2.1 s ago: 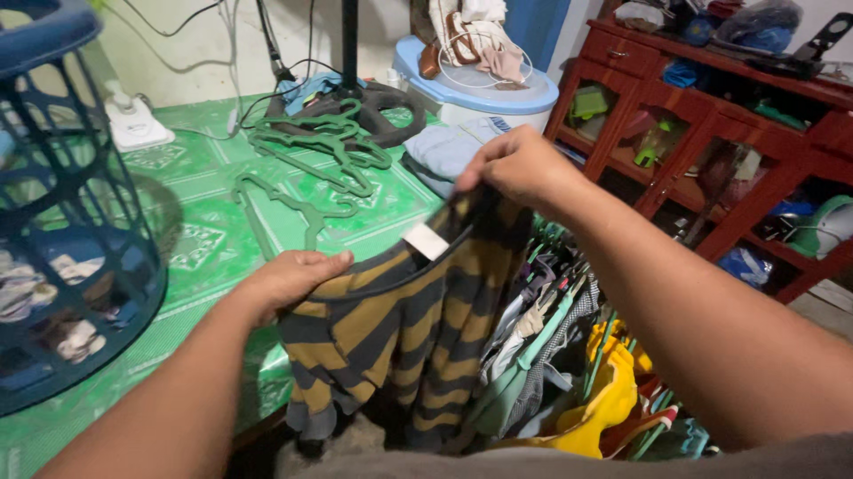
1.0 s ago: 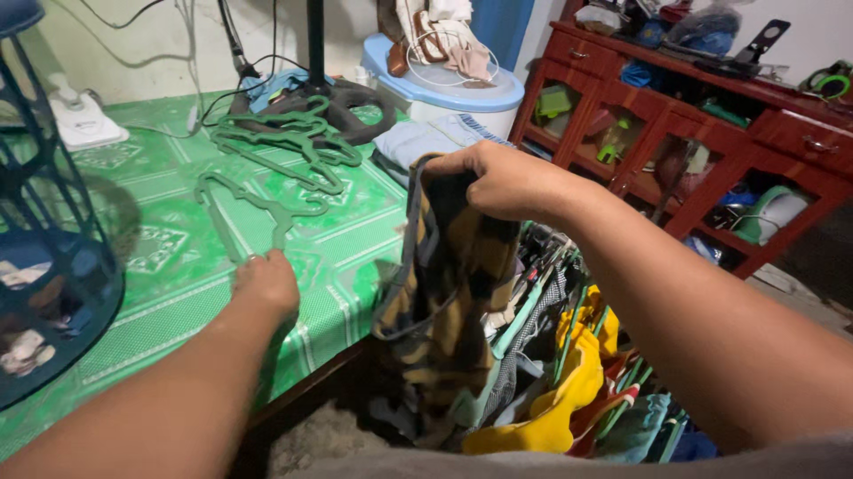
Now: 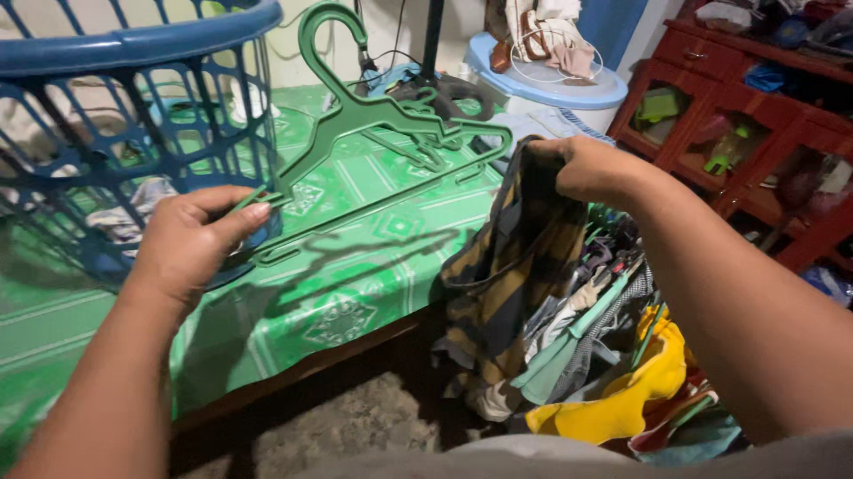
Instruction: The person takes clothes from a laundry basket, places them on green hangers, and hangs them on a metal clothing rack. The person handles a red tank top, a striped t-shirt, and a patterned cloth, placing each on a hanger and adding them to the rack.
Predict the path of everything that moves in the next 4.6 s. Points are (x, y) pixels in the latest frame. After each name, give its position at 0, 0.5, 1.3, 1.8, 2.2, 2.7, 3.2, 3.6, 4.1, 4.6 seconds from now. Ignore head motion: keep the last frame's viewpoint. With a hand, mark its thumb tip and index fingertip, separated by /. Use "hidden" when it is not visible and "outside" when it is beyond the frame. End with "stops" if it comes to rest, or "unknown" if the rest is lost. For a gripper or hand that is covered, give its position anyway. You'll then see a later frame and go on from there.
mustard and black striped t-shirt: (509, 279) (474, 285) (452, 341) (484, 310) (458, 330) (475, 368) (475, 378) (505, 416) (536, 415) (519, 424)
green plastic hanger: (373, 130) (396, 143) (393, 127) (423, 72) (469, 117) (515, 167) (525, 185) (516, 215) (534, 179) (543, 153)
left hand: (264, 213)/(266, 204) (278, 205)/(275, 194) (253, 180)/(205, 169) (405, 308)/(377, 300) (318, 255)/(322, 254) (299, 233)/(302, 223) (311, 215)/(311, 217) (371, 213)/(364, 222) (392, 221)/(377, 176) (372, 220)/(290, 226)
right hand: (572, 183)/(525, 151) (532, 182)/(477, 139) (421, 162)/(442, 168) (459, 105)/(468, 134) (512, 140)/(516, 168) (564, 199)/(566, 217) (580, 222)/(578, 236) (573, 246)/(580, 259) (601, 219)/(600, 243) (613, 201)/(609, 228)

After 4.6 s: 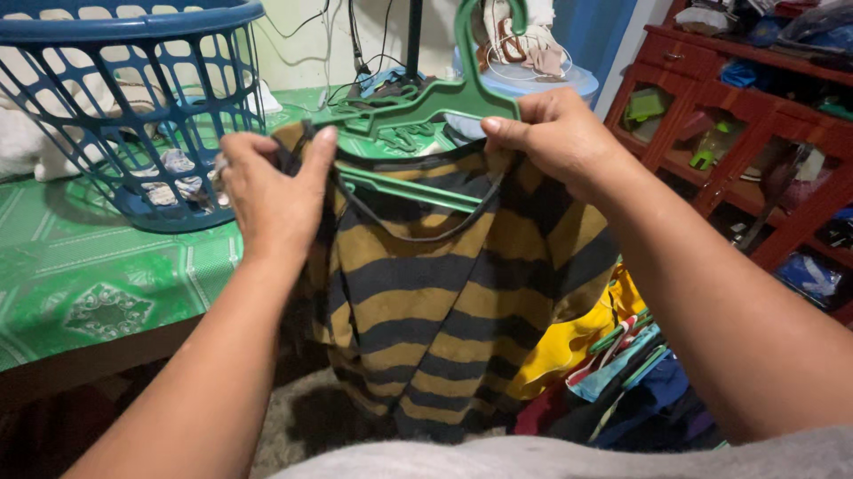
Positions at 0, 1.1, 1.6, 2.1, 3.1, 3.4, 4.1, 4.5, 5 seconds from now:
mustard and black striped t-shirt: (433, 299) (413, 322) (380, 302) (332, 284) (321, 270) (334, 276) (326, 327) (371, 311) (367, 312)
green plastic hanger: (456, 104) (412, 106) (326, 58) (257, 38) (194, 47) (200, 46) (347, 134) (409, 100) (426, 106)
left hand: (323, 148)/(265, 152) (329, 150)/(324, 147) (236, 118)/(232, 120) (163, 98)/(158, 103) (107, 112)/(104, 116) (128, 115)/(126, 117) (270, 166)/(266, 152) (235, 237)/(206, 221) (129, 187)/(133, 190)
right hand: (486, 124)/(491, 148) (518, 176)/(507, 136) (537, 155)/(520, 161) (478, 208)/(466, 201) (474, 244)/(464, 242) (479, 275)/(480, 252) (365, 139)/(381, 141) (422, 108)/(433, 115) (440, 115)/(448, 125)

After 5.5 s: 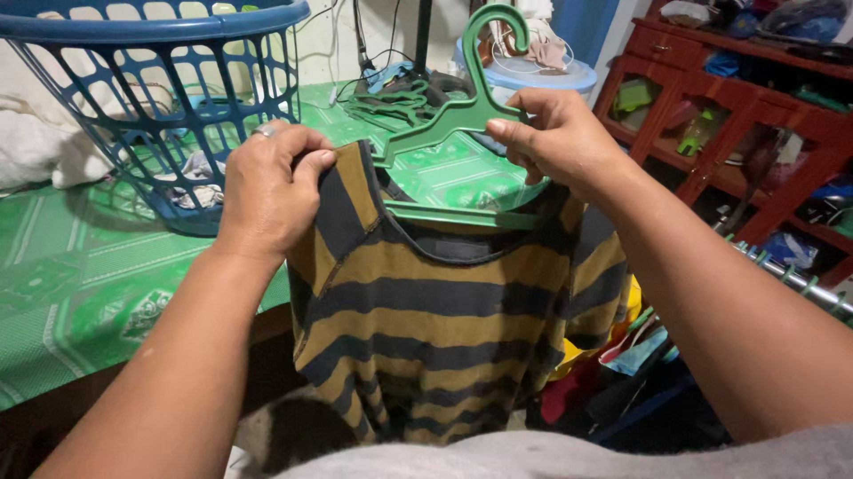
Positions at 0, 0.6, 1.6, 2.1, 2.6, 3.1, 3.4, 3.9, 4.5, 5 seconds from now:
mustard and black striped t-shirt: (440, 319) (462, 327) (461, 272) (448, 290) (453, 279) (468, 316) (472, 321) (439, 307) (430, 269) (406, 272)
green plastic hanger: (469, 120) (480, 131) (611, 69) (611, 93) (640, 99) (551, 119) (500, 153) (490, 97) (410, 17) (337, 17)
left hand: (327, 155)/(324, 147) (396, 168)/(383, 162) (321, 249)/(324, 243) (320, 316)/(310, 302) (251, 285)/(266, 295) (283, 226)/(272, 204) (401, 176)/(397, 165) (382, 126)/(381, 118) (288, 56)/(282, 58) (222, 80)/(219, 83)
right hand: (489, 124)/(493, 131) (496, 133)/(503, 140) (597, 49)/(601, 65) (611, 75)/(621, 93) (641, 85)/(646, 101) (548, 110)/(548, 116) (493, 150)/(505, 156) (587, 156)/(649, 128) (536, 321)/(525, 306) (570, 381)/(571, 379)

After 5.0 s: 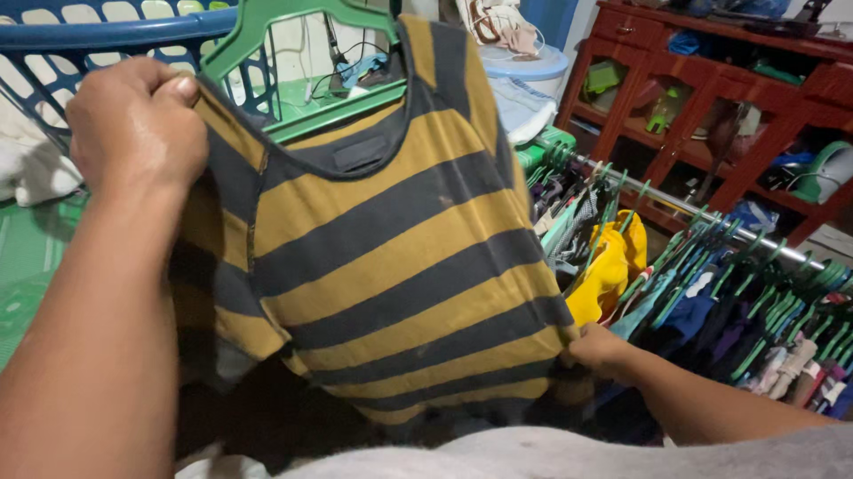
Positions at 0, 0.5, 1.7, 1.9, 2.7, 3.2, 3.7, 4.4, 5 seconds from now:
mustard and black striped t-shirt: (393, 266) (385, 284) (408, 307) (426, 315) (460, 291) (444, 277) (461, 265) (473, 262) (459, 254)
green plastic hanger: (300, 11) (260, 49) (440, 113) (460, 128) (499, 81) (500, 60) (535, 11) (588, 23) (591, 32)
left hand: (185, 83)/(182, 86) (167, 123)/(163, 131) (338, 146)/(335, 142) (360, 153)/(357, 150) (343, 253)/(343, 237) (228, 199)/(238, 189) (341, 286)/(321, 256) (340, 286)/(335, 281) (259, 339)/(267, 337)
right hand: (562, 358)/(563, 356) (562, 365)/(572, 369) (509, 169)/(534, 122) (486, 145)/(493, 155) (523, 84)/(531, 105) (524, 63)/(534, 90) (559, 23)/(564, 53) (609, 30)/(614, 63) (605, 43)/(607, 70)

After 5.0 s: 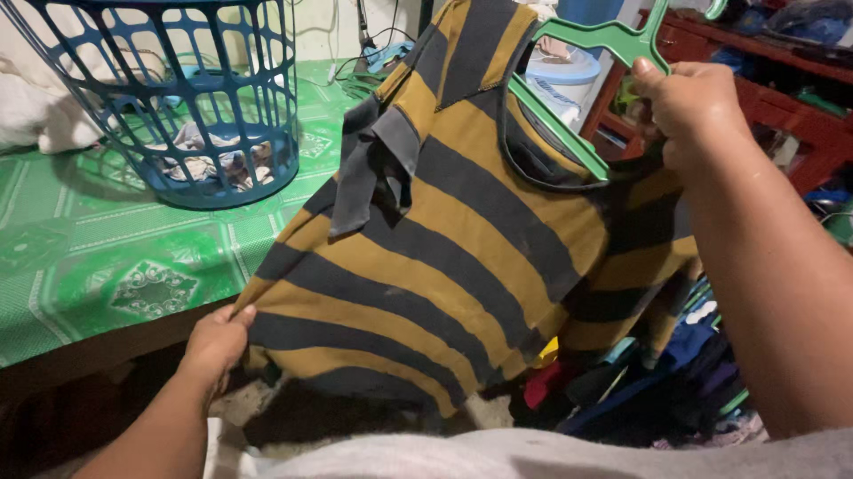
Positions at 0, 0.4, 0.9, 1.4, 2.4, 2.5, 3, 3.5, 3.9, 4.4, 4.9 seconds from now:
mustard and black striped t-shirt: (460, 253) (451, 266) (467, 255) (461, 264) (467, 266) (474, 265) (501, 266) (482, 300) (478, 290) (463, 292) (432, 262)
green plastic hanger: (626, 47) (639, 44) (657, 63) (658, 57) (645, 55) (636, 56) (594, 52) (520, 100) (518, 92) (500, 99) (445, 32)
left hand: (253, 307)/(262, 307) (291, 343)/(279, 339) (257, 325)/(250, 321) (241, 243)/(246, 255) (244, 216)/(244, 234) (247, 210)/(247, 230) (296, 219)/(305, 201) (392, 147)/(386, 106) (397, 113)/(400, 92) (412, 127)/(401, 121) (353, 76)/(340, 76)
right hand: (639, 60)/(637, 88) (642, 63)/(641, 85) (657, 82)/(659, 95) (657, 84)/(655, 88) (651, 83)/(646, 79) (641, 82)/(636, 81) (608, 75)/(600, 88) (544, 111)/(539, 120) (542, 109)/(535, 115) (537, 137)/(543, 144) (564, 196)/(560, 181)

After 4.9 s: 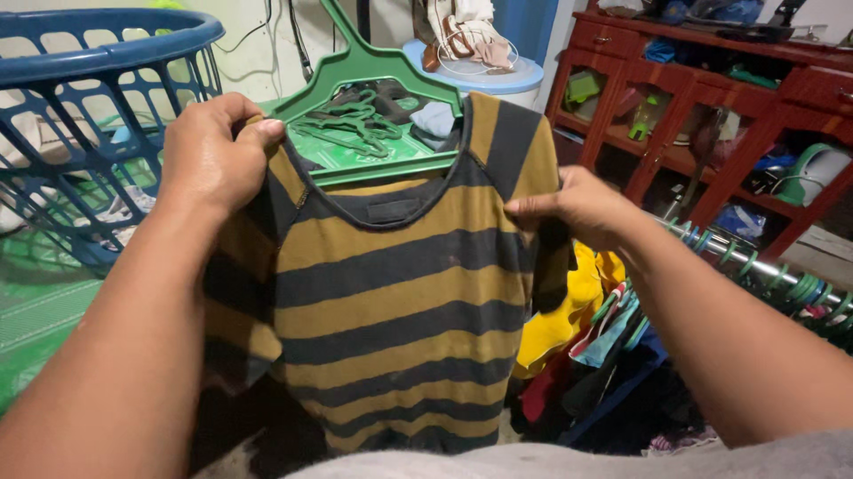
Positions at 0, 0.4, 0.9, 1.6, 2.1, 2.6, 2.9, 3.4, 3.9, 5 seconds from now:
mustard and black striped t-shirt: (393, 299) (378, 291) (386, 280) (409, 265) (421, 246) (402, 261) (385, 269) (376, 285) (364, 276) (373, 274)
green plastic hanger: (363, 69) (327, 65) (332, 36) (304, 33) (277, 31) (272, 29) (287, 40) (277, 45) (274, 52) (341, 27)
left hand: (275, 127)/(263, 129) (245, 125)/(233, 129) (236, 100)/(218, 106) (223, 95)/(204, 107) (211, 93)/(195, 104) (208, 86)/(187, 85) (220, 109)/(206, 105) (210, 116)/(192, 110) (220, 121)/(205, 116) (266, 96)/(255, 90)
right hand: (514, 209)/(510, 193) (513, 246)/(509, 237) (509, 275)/(504, 261) (560, 362)/(551, 354) (597, 338)/(588, 349) (609, 391)/(601, 378) (591, 350)/(580, 343) (577, 378)/(563, 365) (571, 364)/(556, 348) (576, 319)/(575, 306)

